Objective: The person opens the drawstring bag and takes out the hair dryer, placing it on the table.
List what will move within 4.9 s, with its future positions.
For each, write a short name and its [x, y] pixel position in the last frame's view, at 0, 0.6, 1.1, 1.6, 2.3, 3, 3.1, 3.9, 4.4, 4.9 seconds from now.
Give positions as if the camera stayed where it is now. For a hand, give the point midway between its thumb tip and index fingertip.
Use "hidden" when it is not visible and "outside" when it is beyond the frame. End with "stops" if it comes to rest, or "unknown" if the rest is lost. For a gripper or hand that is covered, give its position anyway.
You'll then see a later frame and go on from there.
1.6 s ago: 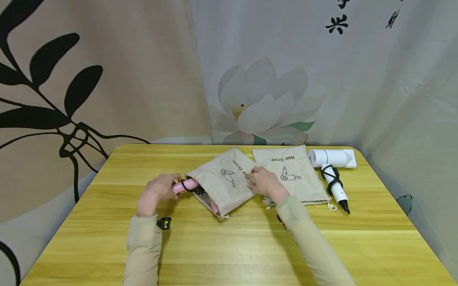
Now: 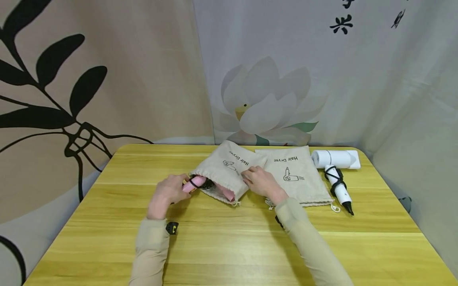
pink hair dryer: [201, 182] [202, 182] [217, 188] [217, 188] [217, 188] [220, 191] [220, 192] [218, 205] [211, 211] [212, 192]
left hand: [186, 188] [187, 187] [185, 189] [183, 190] [182, 191] [185, 195] [185, 195] [182, 205] [176, 206] [176, 196]
right hand: [238, 177] [238, 179] [238, 180] [238, 179] [239, 177] [237, 177] [237, 178] [238, 181] [237, 182] [231, 188]

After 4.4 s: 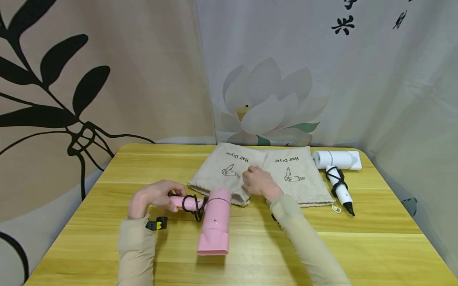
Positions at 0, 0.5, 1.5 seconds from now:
pink hair dryer: [213, 211] [213, 191] [195, 161]
left hand: [177, 205] [178, 195] [171, 179]
right hand: [238, 182] [232, 188] [234, 192]

